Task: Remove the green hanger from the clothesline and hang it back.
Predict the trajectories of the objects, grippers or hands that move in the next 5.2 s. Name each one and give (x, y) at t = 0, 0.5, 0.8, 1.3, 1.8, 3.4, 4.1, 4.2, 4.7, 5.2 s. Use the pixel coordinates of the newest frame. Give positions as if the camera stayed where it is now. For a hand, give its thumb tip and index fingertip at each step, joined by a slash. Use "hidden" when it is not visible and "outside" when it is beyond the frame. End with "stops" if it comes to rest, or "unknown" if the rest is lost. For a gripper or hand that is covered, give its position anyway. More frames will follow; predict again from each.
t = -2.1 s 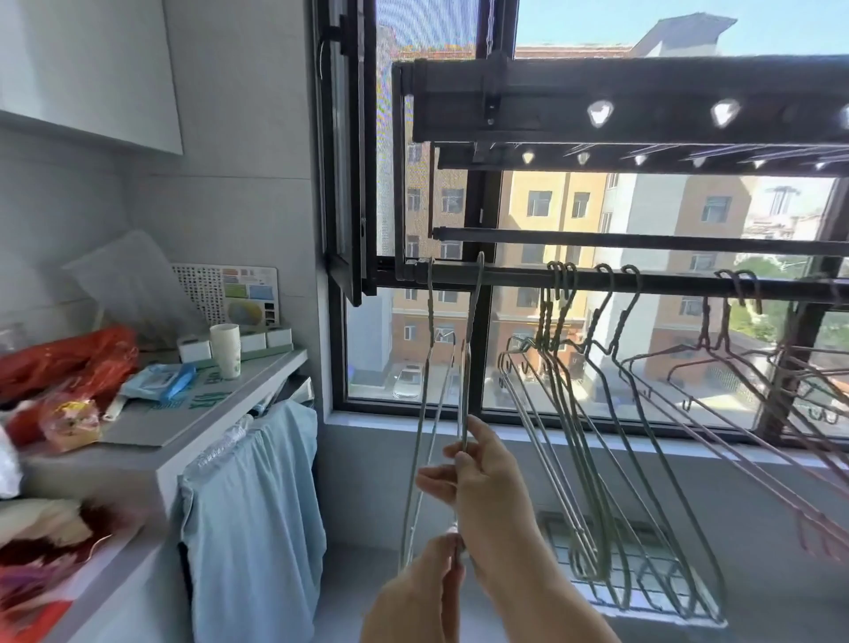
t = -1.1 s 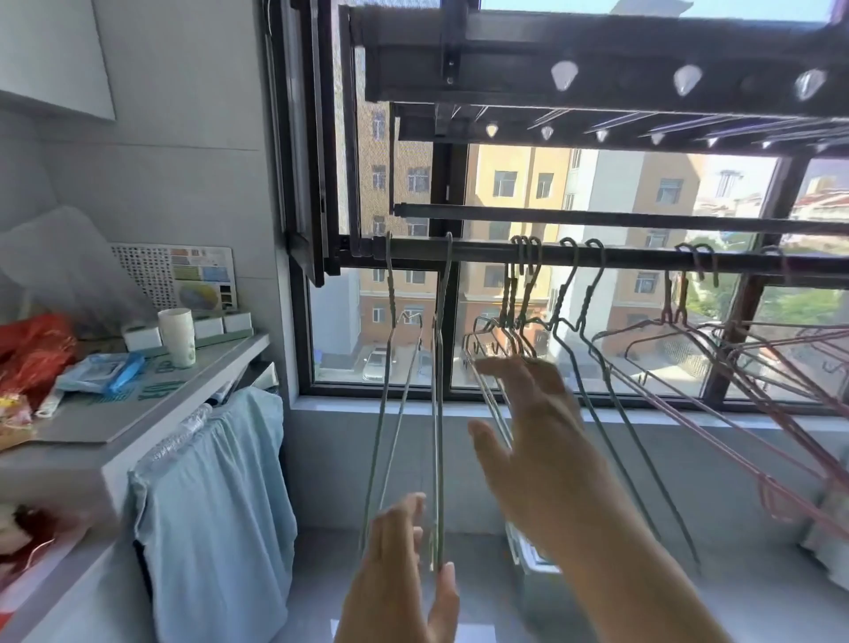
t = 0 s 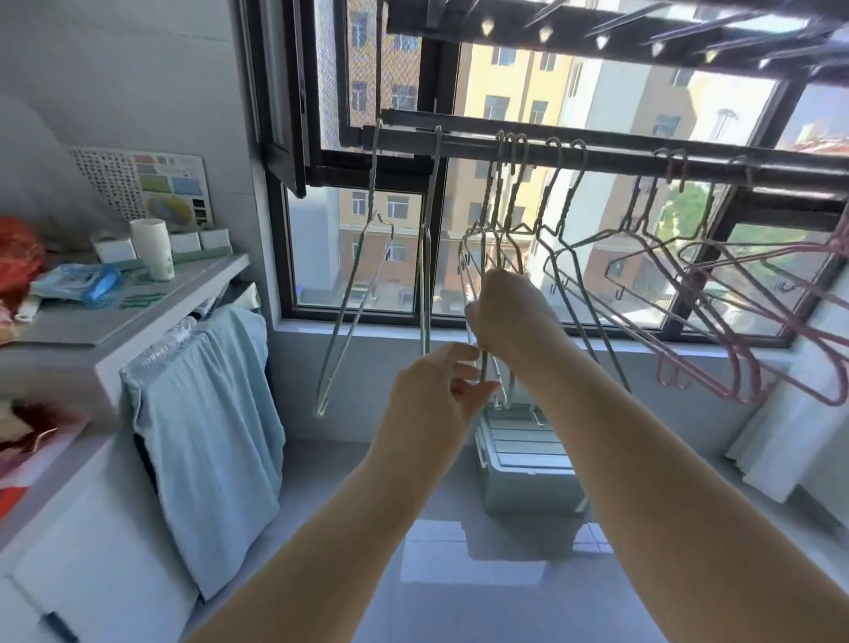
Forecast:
green wire hanger: (480, 292) (459, 252) (447, 301) (446, 427) (501, 518) (504, 512) (557, 322) (550, 309) (530, 329) (571, 341)
left hand: (501, 381)/(485, 349) (478, 338)/(480, 321) (465, 342)/(465, 326) (501, 495)/(483, 451) (419, 499)/(386, 429) (394, 616)/(405, 623) (483, 433)/(492, 387) (488, 400)/(491, 361) (467, 352)/(459, 332) (485, 371)/(457, 318)
right hand: (479, 305)/(477, 309) (469, 262)/(464, 259) (462, 283)/(459, 276) (470, 397)/(475, 384) (574, 512)/(563, 531) (411, 484)/(412, 447) (460, 289)/(450, 269) (463, 272)/(454, 257) (490, 291)/(477, 262) (526, 305)/(515, 283)

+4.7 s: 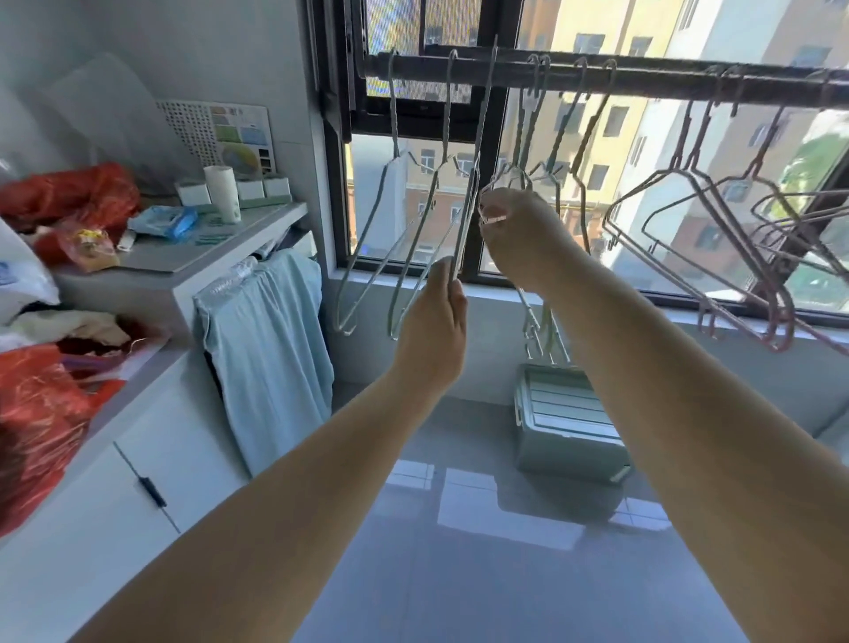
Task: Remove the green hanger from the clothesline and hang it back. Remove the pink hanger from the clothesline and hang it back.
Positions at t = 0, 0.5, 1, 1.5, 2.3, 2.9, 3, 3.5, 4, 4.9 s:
green wire hanger: hidden (514, 245) (515, 243) (519, 235) (600, 236) (569, 213) (555, 219) (533, 234) (535, 371) (485, 425)
green wire hanger: hidden hidden hidden (589, 200) (740, 206) hidden hidden hidden (683, 240) (683, 240)
green wire hanger: hidden hidden hidden (602, 199) (755, 206) hidden hidden hidden (704, 240) (704, 240)
green wire hanger: (570, 232) (570, 232) (591, 224) (595, 229) (752, 217) (689, 198) stops
left hand: (455, 275)/(454, 259) (468, 293)/(444, 240) (541, 306)/(540, 303) (530, 293)/(528, 306) (599, 309)/(595, 320) (559, 295)/(569, 262) (545, 301)/(556, 262) (522, 314)/(511, 255) (492, 376)/(470, 325) (437, 441)/(442, 459)
right hand: (489, 219)/(481, 191) (522, 234)/(515, 212) (544, 237)/(540, 209) (582, 239)/(575, 210) (691, 247)/(698, 225) (563, 204)/(570, 186) (547, 201)/(556, 186) (522, 213)/(524, 212) (587, 370)/(568, 369) (616, 456)/(599, 415)

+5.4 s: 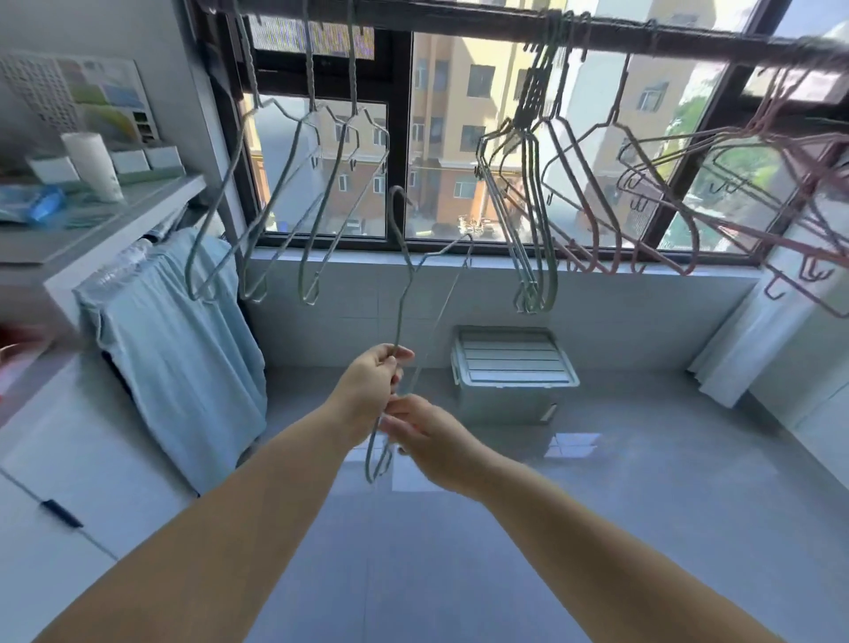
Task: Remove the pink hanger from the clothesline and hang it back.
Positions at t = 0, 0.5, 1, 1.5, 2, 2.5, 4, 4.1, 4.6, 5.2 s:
green wire hanger: (409, 331) (450, 246) (497, 153) (437, 149) (404, 164) (438, 195) (434, 184) stops
green wire hanger: (508, 206) (508, 206) (508, 206) (508, 206) (508, 206) (508, 206) (456, 186) (458, 190) (465, 202) (465, 202)
green wire hanger: (520, 206) (520, 206) (520, 206) (520, 206) (520, 206) (520, 206) (520, 206) (520, 206) (582, 165) (560, 189)
left hand: (389, 359)/(414, 359) (448, 296)/(464, 285) (504, 235)/(508, 202) (452, 212)/(455, 184) (439, 202)/(417, 188) (443, 292)/(438, 221) (490, 313)/(473, 275) (490, 312)/(470, 279) (505, 324)/(485, 294) (561, 347)/(547, 306)
right hand: (381, 418)/(375, 413) (437, 359)/(419, 370) (497, 251)/(482, 249) (451, 221)/(440, 215) (447, 219)/(435, 230) (583, 247)/(578, 212) (471, 218)/(467, 205) (475, 222)/(470, 203) (550, 210)/(565, 183) (575, 218)/(573, 208)

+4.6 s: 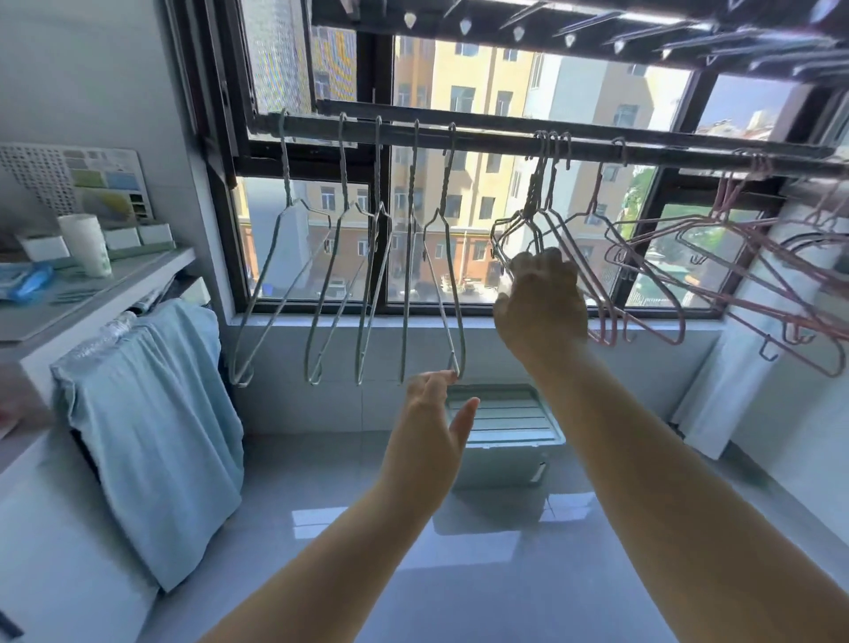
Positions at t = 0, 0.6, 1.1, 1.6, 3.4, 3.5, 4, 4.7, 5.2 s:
green wire hanger: (524, 265) (513, 278) (487, 267) (463, 274) (448, 291) stops
green wire hanger: (537, 272) (537, 272) (537, 272) (537, 272) (470, 289) (473, 289) (485, 287) stops
pink wire hanger: (568, 272) (568, 272) (568, 272) (568, 272) (568, 272) (568, 272) (568, 272) (543, 260) (550, 255)
pink wire hanger: (584, 272) (584, 272) (584, 272) (584, 272) (584, 272) (584, 272) (584, 272) (566, 253) (578, 253)
left hand: (475, 396)/(457, 366) (529, 415)/(513, 376) (493, 344)/(495, 336) (477, 361)/(483, 351) (493, 375)/(492, 347) (498, 376)/(495, 343) (634, 373)/(629, 333) (577, 329)/(576, 341) (572, 317)/(583, 342)
right hand: (510, 290)/(521, 266) (533, 295)/(531, 286) (480, 272)/(478, 271) (467, 286)/(463, 278) (475, 295)/(471, 300) (472, 295)/(474, 294) (618, 296)/(606, 274) (589, 271)/(576, 258) (611, 261)/(593, 252)

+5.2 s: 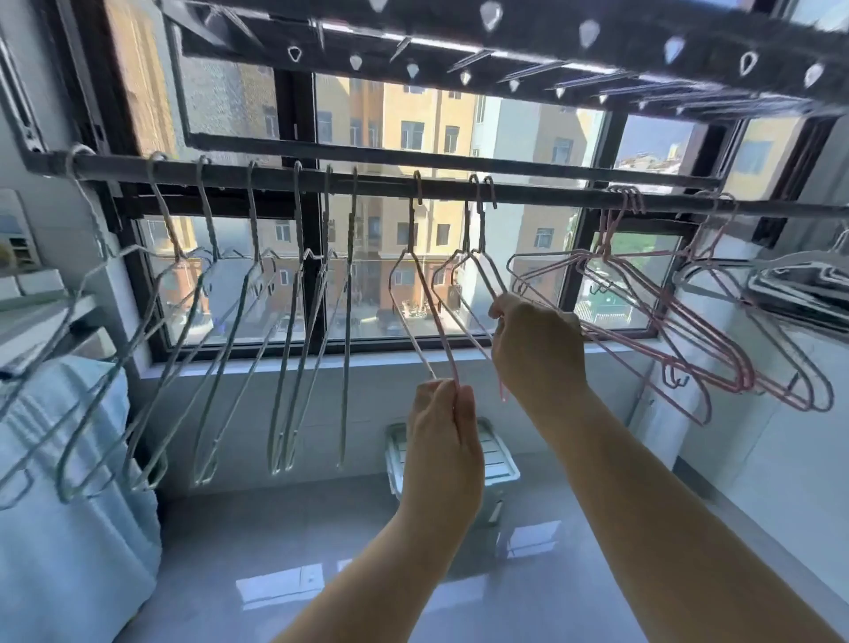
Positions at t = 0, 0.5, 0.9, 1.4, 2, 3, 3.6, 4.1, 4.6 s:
pink wire hanger: (424, 318) (450, 311) (449, 376) (431, 482) (380, 550) (447, 424) (450, 337) (430, 338) (489, 367)
pink wire hanger: (471, 308) (513, 324) (513, 324) (513, 324) (513, 324) (513, 324) (513, 324) (513, 324) (507, 320)
left hand: (461, 386)/(472, 417) (492, 342)/(496, 337) (462, 415)/(455, 360) (364, 523)/(331, 474) (334, 558)/(348, 574) (446, 398)/(466, 374) (433, 316)/(451, 287) (434, 312)/(410, 293) (554, 398)/(533, 342)
right hand: (509, 314)/(491, 303) (456, 299)/(446, 283) (458, 352)/(448, 350) (522, 469)/(484, 454) (528, 486)/(517, 456) (466, 516)/(450, 470) (438, 450)/(435, 465) (448, 440)/(448, 400) (552, 363)/(548, 341)

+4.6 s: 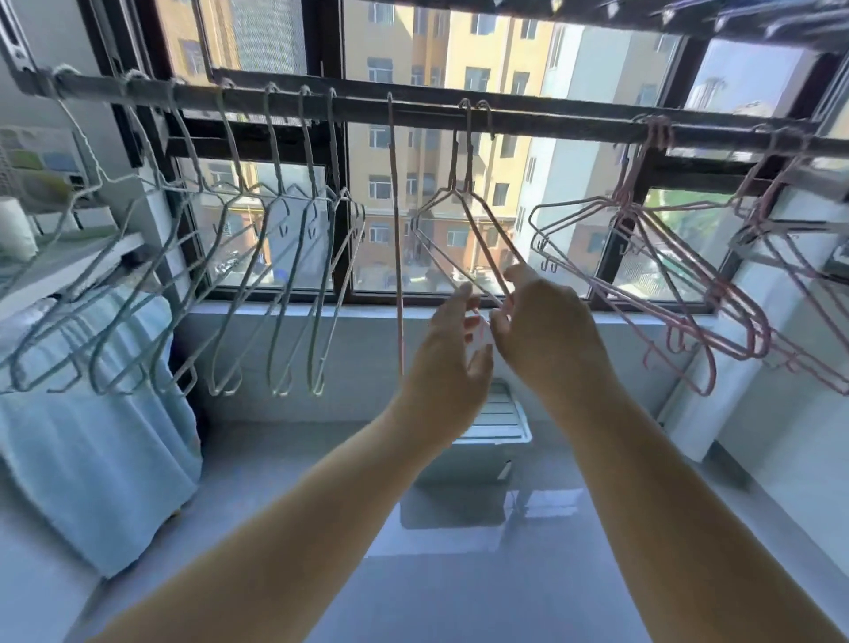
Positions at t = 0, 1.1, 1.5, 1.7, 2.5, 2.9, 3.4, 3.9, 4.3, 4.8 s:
pink wire hanger: (462, 259) (435, 311) (427, 328) (442, 401) (429, 502) (382, 468) (421, 406) (453, 327) (444, 251) (419, 232)
left hand: (489, 341)/(476, 280) (419, 429)/(398, 370) (408, 435)/(386, 379) (396, 443)/(377, 394) (346, 502)/(345, 524) (374, 480)/(375, 504) (424, 419)/(440, 419) (472, 384)/(470, 344) (469, 317)/(471, 273) (425, 271)/(434, 247)

